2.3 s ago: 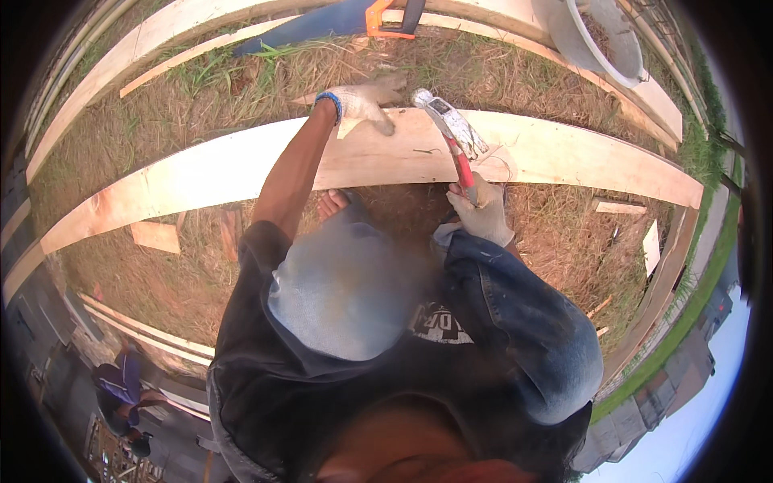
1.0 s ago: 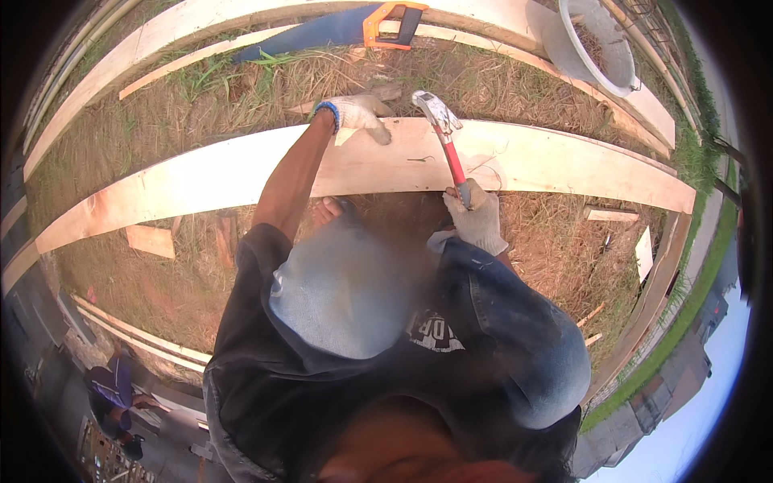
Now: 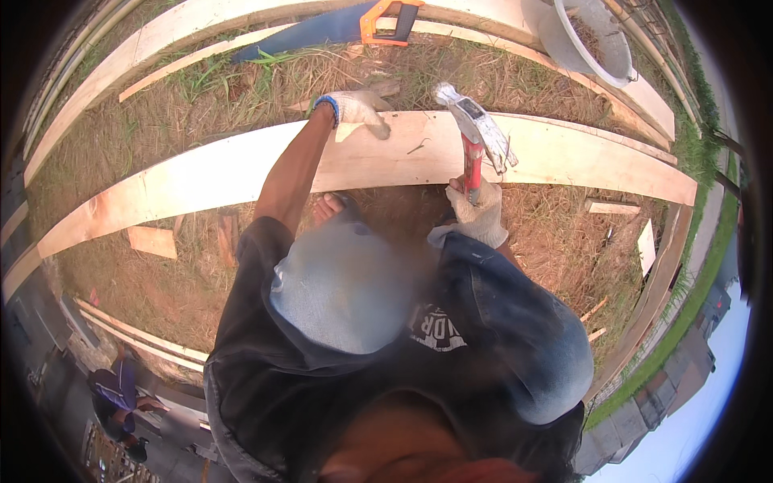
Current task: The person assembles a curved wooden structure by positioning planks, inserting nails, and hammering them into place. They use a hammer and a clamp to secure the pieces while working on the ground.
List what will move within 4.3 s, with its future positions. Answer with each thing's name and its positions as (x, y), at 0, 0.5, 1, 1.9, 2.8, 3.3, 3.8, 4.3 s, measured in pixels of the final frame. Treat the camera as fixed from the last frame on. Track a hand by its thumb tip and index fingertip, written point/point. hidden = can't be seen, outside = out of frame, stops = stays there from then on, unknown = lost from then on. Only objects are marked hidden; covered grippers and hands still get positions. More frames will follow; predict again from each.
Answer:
red-handled claw hammer: (471, 145) (429, 141) (525, 196) (534, 272) (482, 277) (492, 276) (489, 228) (455, 193)
left hand: (381, 138)/(390, 122) (380, 137)/(386, 121) (374, 134)/(379, 117) (330, 110)/(344, 91) (330, 101)/(346, 87) (351, 100)/(354, 87) (364, 124)/(351, 126) (367, 121)/(352, 123)
right hand: (446, 188)/(451, 181) (441, 191)/(447, 188) (503, 235)/(507, 237) (494, 274)/(497, 282) (444, 235)/(445, 240) (453, 285)/(453, 290) (459, 234)/(458, 244) (421, 226)/(425, 228)

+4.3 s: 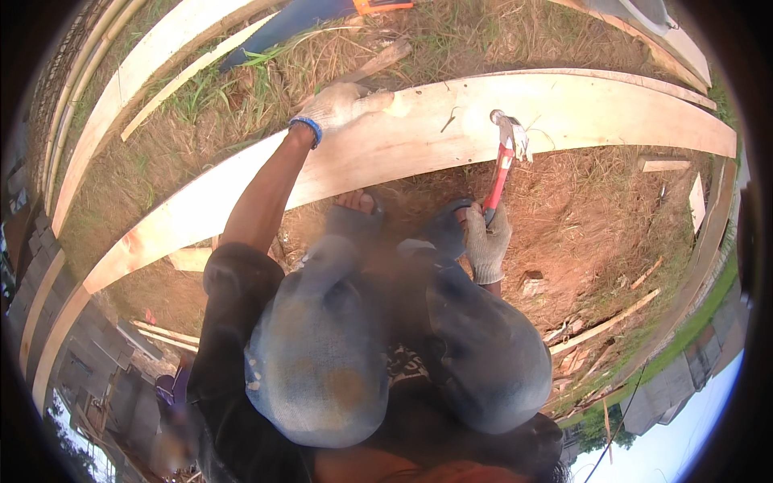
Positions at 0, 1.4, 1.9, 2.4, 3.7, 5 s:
red-handled claw hammer: (502, 167) (456, 122) (552, 180) (461, 114) (600, 208) (500, 110)
right hand: (470, 207)/(474, 208) (450, 169)/(457, 166) (473, 175)/(479, 172) (451, 159)/(455, 156) (522, 171)/(513, 176) (473, 151)/(479, 154)

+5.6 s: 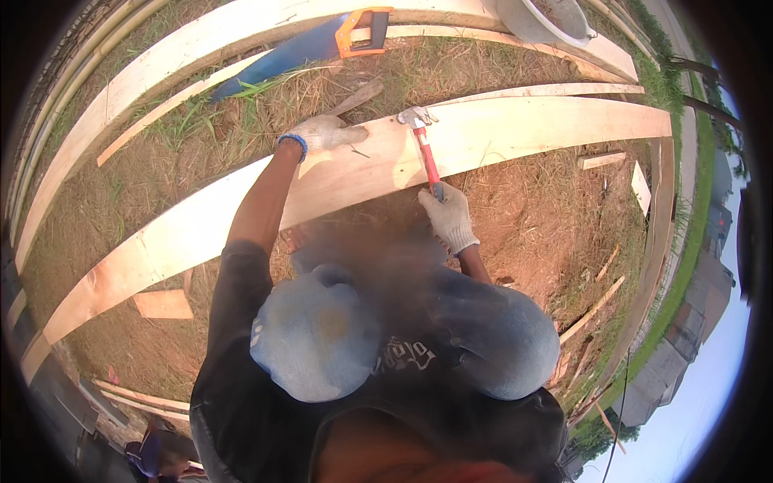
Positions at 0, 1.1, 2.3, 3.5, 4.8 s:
red-handled claw hammer: (425, 150) (504, 206) stops
left hand: (363, 135)/(344, 138) (381, 124)/(377, 116) (351, 148)/(339, 155) (351, 146)/(339, 146) (366, 159)/(358, 152)
right hand: (426, 186)/(431, 194) (524, 214)/(535, 214) (539, 9)/(538, 5) (546, 17)/(541, 9) (407, 159)/(399, 148)

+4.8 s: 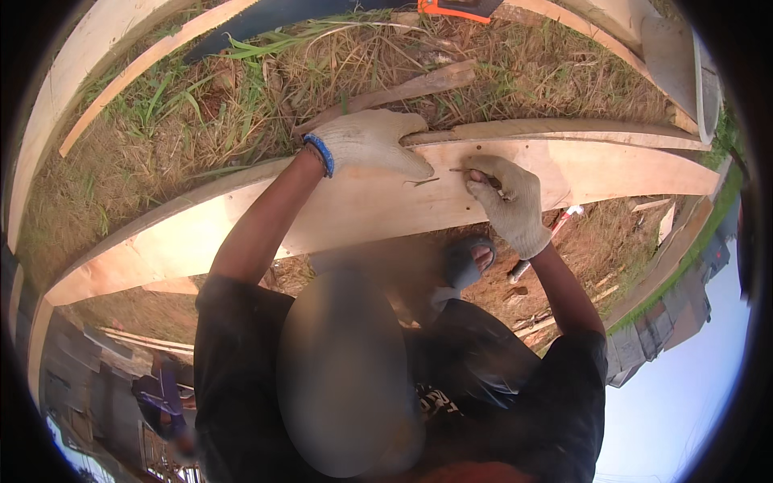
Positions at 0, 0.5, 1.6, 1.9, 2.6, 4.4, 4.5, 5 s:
red-handled claw hammer: (553, 233) (553, 233) (553, 233) (553, 233) (553, 233) (438, 89) (493, 103) (525, 120)
left hand: (424, 171)/(409, 141) (427, 174)/(399, 148) (436, 147)/(440, 109) (434, 142)/(449, 108) (438, 123)/(454, 85) (403, 140)/(405, 110) (429, 163)/(434, 116) (440, 153)/(412, 119)
right hand: (475, 182)/(469, 163) (462, 181)/(463, 163) (457, 160)/(454, 133) (455, 142)/(458, 119) (593, 254)/(602, 235) (423, 154)/(430, 136) (451, 163)/(442, 156) (494, 144)/(486, 136)

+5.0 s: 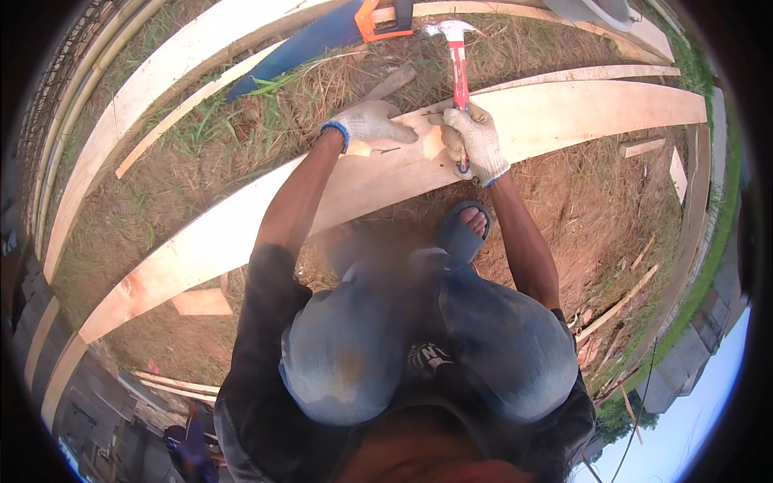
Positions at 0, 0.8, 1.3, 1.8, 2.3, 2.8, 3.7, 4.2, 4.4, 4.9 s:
red-handled claw hammer: (460, 85) (440, 98) (427, 98) (443, 93) (428, 90) (444, 90) (434, 86) (461, 138) (457, 146) (463, 143)
left hand: (413, 138)/(393, 127) (416, 150)/(391, 140) (406, 151)/(404, 153) (409, 151)/(395, 145) (412, 142)/(397, 137) (401, 126)/(409, 120) (401, 130)/(415, 120) (413, 123)/(423, 118) stops
right hand: (447, 113)/(441, 111) (427, 144)/(425, 134) (424, 145)/(424, 141) (427, 134)/(427, 132) (415, 136)/(416, 128) (424, 132)/(425, 129) (415, 125)/(420, 125) (450, 181)/(457, 172) (450, 193)/(459, 184) (456, 190)/(464, 184)

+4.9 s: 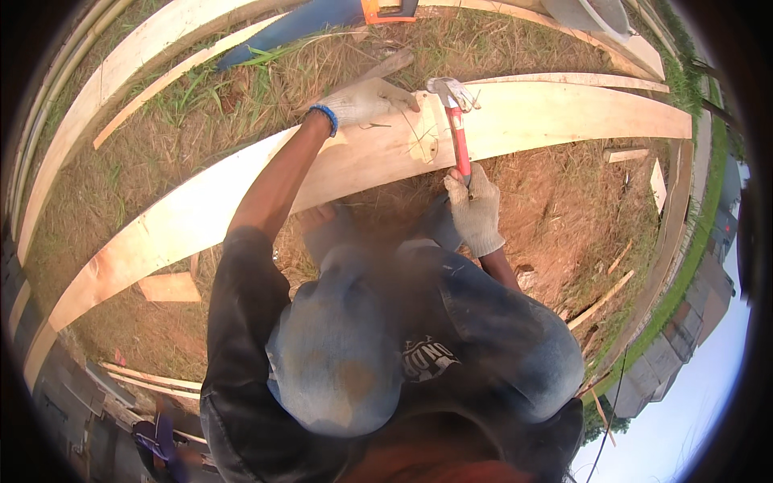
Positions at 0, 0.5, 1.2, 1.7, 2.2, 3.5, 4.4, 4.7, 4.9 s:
red-handled claw hammer: (458, 133) (463, 140) (461, 142) (452, 146) (451, 140) (519, 134) (442, 138) (499, 151) (482, 130)
left hand: (404, 111)/(414, 108) (386, 122)/(380, 103) (390, 135)/(377, 127) (393, 138)/(378, 135) (404, 140)/(375, 132) (395, 133)/(383, 120) (397, 133)/(374, 120) (397, 138)/(376, 118) (389, 139)/(374, 126)
right hand: (447, 179)/(454, 175) (450, 181)/(450, 181) (449, 183)/(449, 181) (443, 182)/(448, 179) (439, 177)/(447, 175) (461, 177)/(459, 176) (431, 186)/(436, 184) (449, 182)/(456, 179) (446, 185)/(450, 184)

